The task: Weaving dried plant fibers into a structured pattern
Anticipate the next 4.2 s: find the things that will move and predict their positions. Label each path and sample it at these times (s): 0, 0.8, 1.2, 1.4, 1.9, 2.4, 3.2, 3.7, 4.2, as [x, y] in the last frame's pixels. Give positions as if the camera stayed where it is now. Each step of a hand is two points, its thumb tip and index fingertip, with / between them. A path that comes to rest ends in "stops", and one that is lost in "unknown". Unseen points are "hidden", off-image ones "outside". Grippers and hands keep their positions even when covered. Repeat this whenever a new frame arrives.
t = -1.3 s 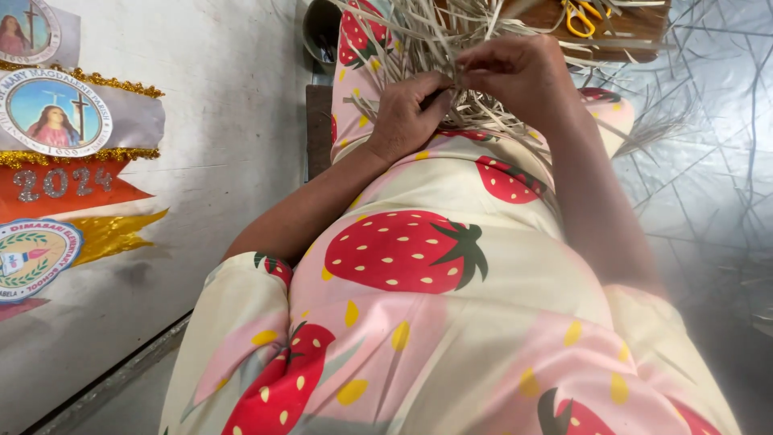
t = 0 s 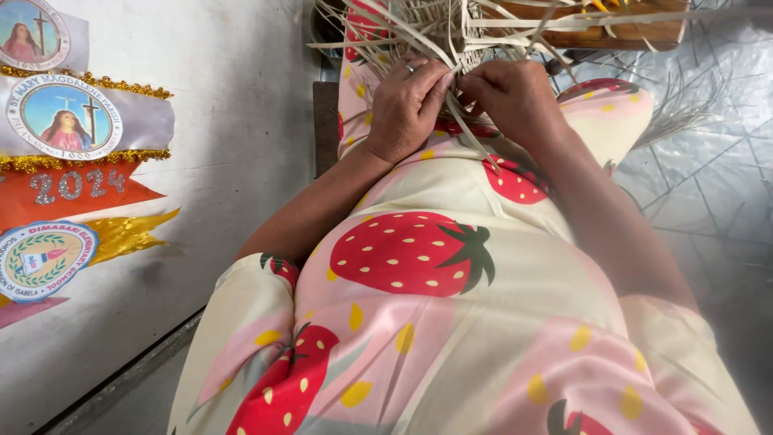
woven bundle of dried palm strips: [459, 51] [462, 52] [469, 50] [472, 48] [480, 53] [474, 59] [464, 54] stops
left hand: [448, 75]/[447, 75] [446, 81]/[447, 86] [458, 83]/[459, 69] [461, 76]/[465, 70] [473, 79]/[475, 82] [465, 88]/[461, 88] [463, 88]/[467, 82] [465, 81]/[462, 89] [470, 85]/[467, 84]
right hand: [464, 85]/[461, 93] [489, 90]/[467, 87] [469, 98]/[474, 96] [469, 95]/[468, 87] [484, 88]/[485, 91] [504, 64]/[499, 67] [469, 75]/[479, 68] [482, 105]/[479, 102] [486, 65]/[485, 59]

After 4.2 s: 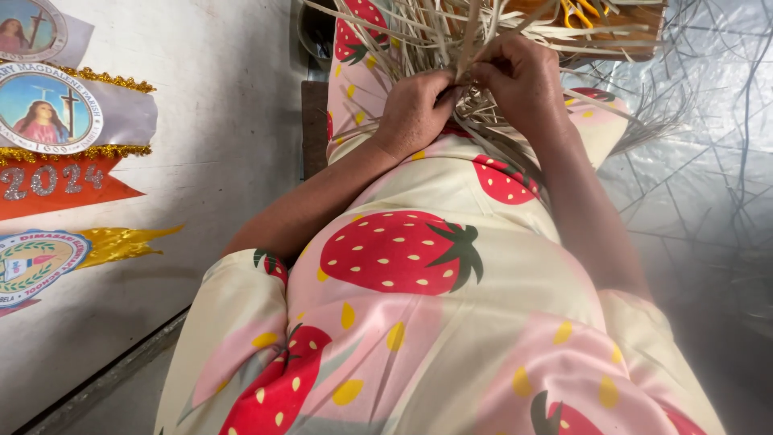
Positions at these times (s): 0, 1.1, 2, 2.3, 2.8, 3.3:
left hand: [462, 90]/[459, 89] [461, 80]/[441, 92] [474, 83]/[469, 67] [453, 82]/[456, 77] [464, 87]/[458, 90] [453, 84]/[450, 87]
right hand: [477, 71]/[477, 65] [476, 92]/[481, 94] [481, 71]/[474, 67] [487, 39]/[484, 37] [474, 75]/[468, 66] [477, 94]/[473, 79]

